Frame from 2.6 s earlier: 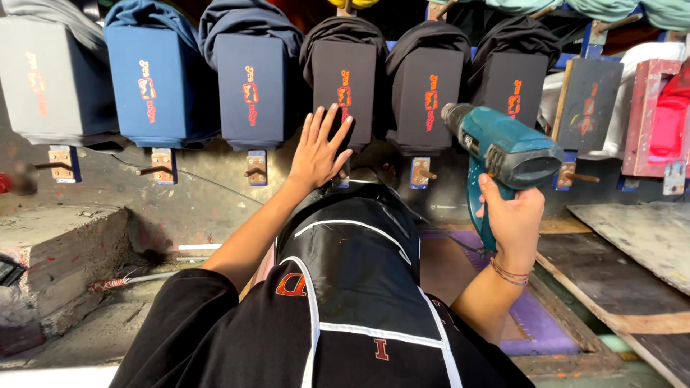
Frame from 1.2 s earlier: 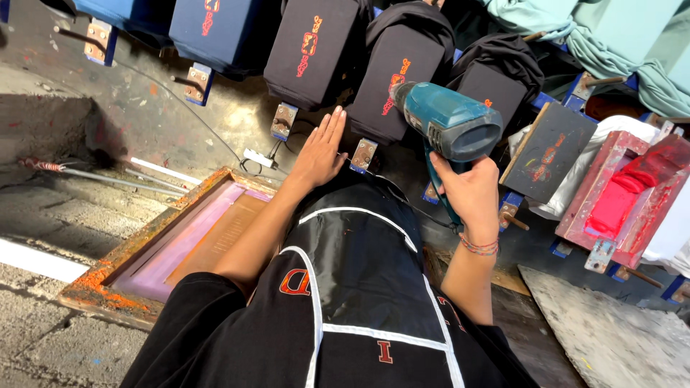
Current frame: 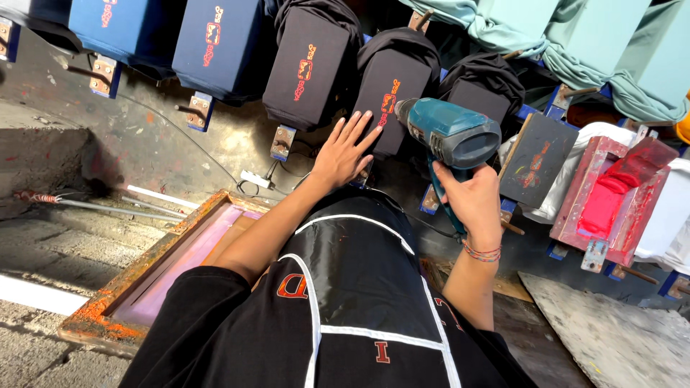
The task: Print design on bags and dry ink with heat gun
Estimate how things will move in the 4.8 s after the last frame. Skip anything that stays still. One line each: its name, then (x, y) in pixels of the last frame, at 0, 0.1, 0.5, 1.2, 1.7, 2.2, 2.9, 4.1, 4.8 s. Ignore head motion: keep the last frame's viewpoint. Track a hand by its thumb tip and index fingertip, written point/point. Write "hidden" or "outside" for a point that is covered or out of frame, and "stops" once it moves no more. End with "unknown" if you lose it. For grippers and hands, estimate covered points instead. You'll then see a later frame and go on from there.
teal heat gun: (448, 134) (443, 135) (445, 120) (442, 147) (473, 136) (450, 135) (447, 153) (575, 177) (535, 190)
left hand: (373, 159)/(381, 129) (373, 157)/(380, 126) (372, 156)/(370, 120) (369, 152)/(364, 115) (375, 155)/(381, 123) (366, 150)/(365, 116) (368, 149)/(371, 119) (456, 186)/(471, 162) (444, 189)/(437, 192)
right hand: (440, 167)/(444, 176) (437, 168)/(442, 178) (436, 153)/(440, 163) (437, 179)/(440, 182) (456, 170)/(459, 170) (436, 172)/(439, 177) (436, 188)/(443, 194) (556, 206)/(557, 226) (527, 219)/(533, 228)

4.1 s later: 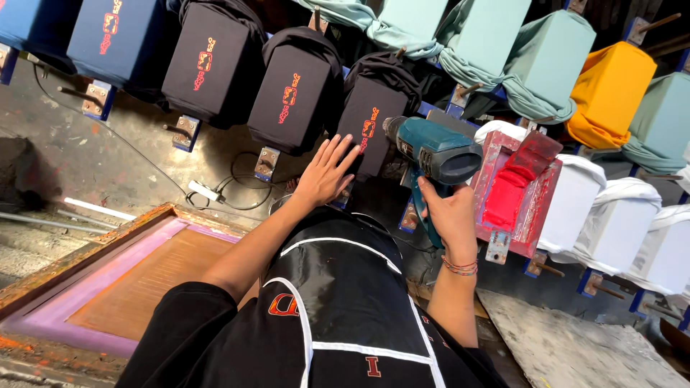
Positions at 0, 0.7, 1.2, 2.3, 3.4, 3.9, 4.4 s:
teal heat gun: (434, 150) (405, 166) (405, 150) (430, 156) (403, 169) (420, 161) (413, 154)
left hand: (356, 175)/(364, 149) (344, 178)/(337, 180) (347, 174)/(352, 167) (360, 176)/(368, 149) (352, 173)/(351, 143) (357, 176)/(363, 149) (351, 176)/(352, 148)
right hand: (422, 180)/(425, 200) (400, 195)/(409, 205) (395, 184)/(403, 197) (415, 183)/(419, 203) (396, 200)/(405, 211) (408, 192)/(412, 207) (403, 190)/(407, 210)

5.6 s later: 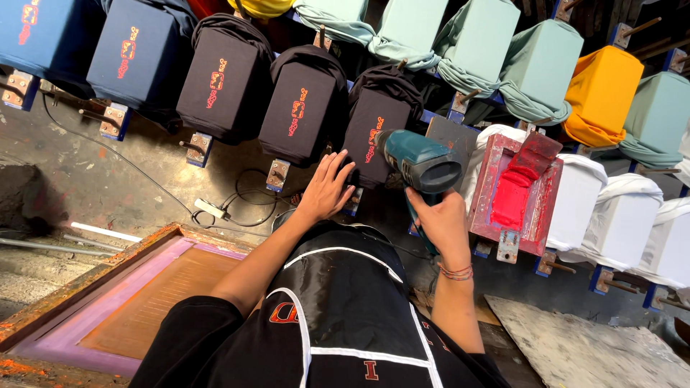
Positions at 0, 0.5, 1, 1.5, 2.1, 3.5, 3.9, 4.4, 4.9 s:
teal heat gun: (419, 161) (421, 162) (435, 164) (419, 173) (213, 152) (39, 187) (79, 192) (85, 218) (73, 198)
left hand: (356, 186)/(354, 164) (356, 186)/(354, 164) (364, 185)/(373, 160) (347, 194)/(345, 169) (233, 244)/(225, 209) (48, 189)/(57, 193) (90, 195)/(99, 201) (80, 207)/(89, 214) (36, 202)/(47, 216)
right hand: (415, 195)/(418, 200) (417, 191)/(419, 202) (424, 194)/(426, 207) (411, 206)/(422, 222) (214, 219)/(229, 228) (31, 200)/(20, 185) (78, 199)/(66, 190) (91, 209)/(73, 210) (73, 197)/(78, 181)

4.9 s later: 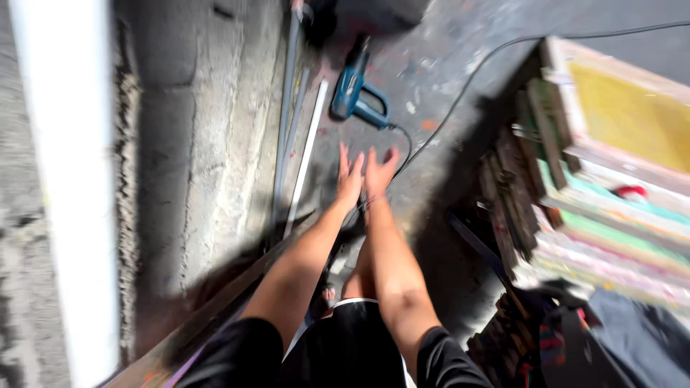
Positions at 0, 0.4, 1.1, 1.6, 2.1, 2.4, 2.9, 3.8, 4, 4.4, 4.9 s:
left hand: (362, 154)/(341, 144) (339, 278)/(332, 246) outside outside outside outside outside outside outside outside outside
right hand: (371, 146)/(397, 143) (346, 259)/(368, 244) outside outside outside outside outside outside outside outside outside

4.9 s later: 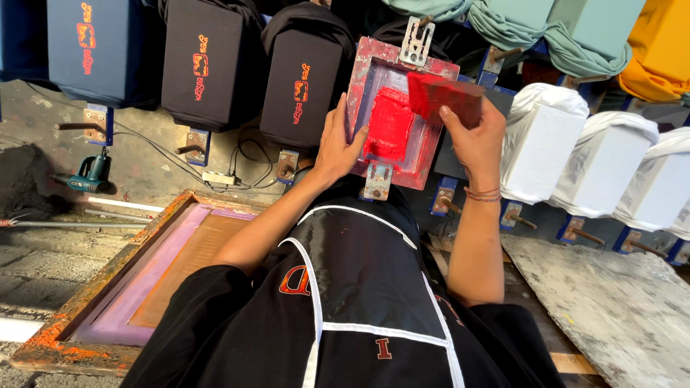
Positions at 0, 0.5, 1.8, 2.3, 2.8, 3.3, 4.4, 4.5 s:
red ink-stained squeegee: (444, 100) (431, 130) (421, 134) (398, 86) (396, 118) (384, 144) (391, 156) (391, 156)
left hand: (366, 132)/(344, 95) (364, 130)/(344, 94) (360, 134)/(343, 94) (358, 135)/(340, 100) (359, 136)/(341, 104) (362, 135)/(342, 103) (388, 165)/(343, 96) (386, 167)/(341, 99)
right hand: (442, 105)/(457, 100) (429, 138)/(438, 134) (415, 141)/(445, 134) (401, 98)/(411, 87) (411, 119)/(399, 123) (401, 160)/(388, 133) (388, 182)/(409, 131) (400, 173)/(459, 122)

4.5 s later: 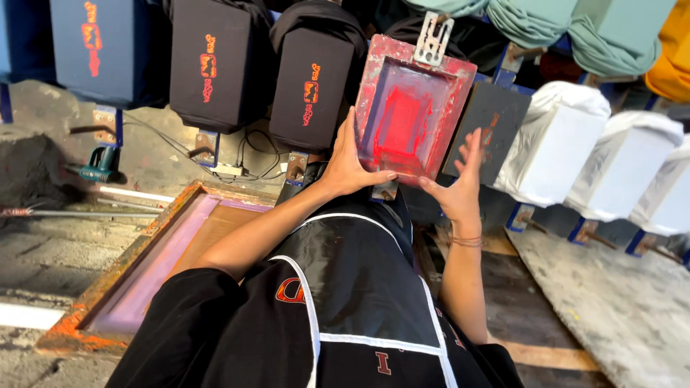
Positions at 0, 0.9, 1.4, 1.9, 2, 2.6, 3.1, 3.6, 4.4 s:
small red screen-printing frame: (411, 110) (305, 80) (300, 83) (302, 84) (301, 82) (294, 76) (305, 84) (202, 72) (173, 47)
red ink-stained squeegee: (399, 164) (310, 136) (300, 145) (301, 126) (308, 88) (299, 139) (302, 143) (217, 132) (186, 116)
left hand: (394, 177)/(349, 104) (287, 138)/(242, 79) (283, 148)/(241, 80) (283, 142)/(242, 80) (281, 140)/(243, 81) (277, 150)/(240, 74) (280, 148)/(238, 76) (179, 129)/(133, 71) (151, 115)/(109, 41)
right hand: (409, 181)/(470, 131) (320, 132)/(361, 91) (314, 152)/(357, 99) (313, 136)/(299, 118) (320, 110)/(304, 90) (312, 152)/(301, 125) (318, 148)/(361, 103) (226, 128)/(277, 76) (197, 123)/(250, 66)

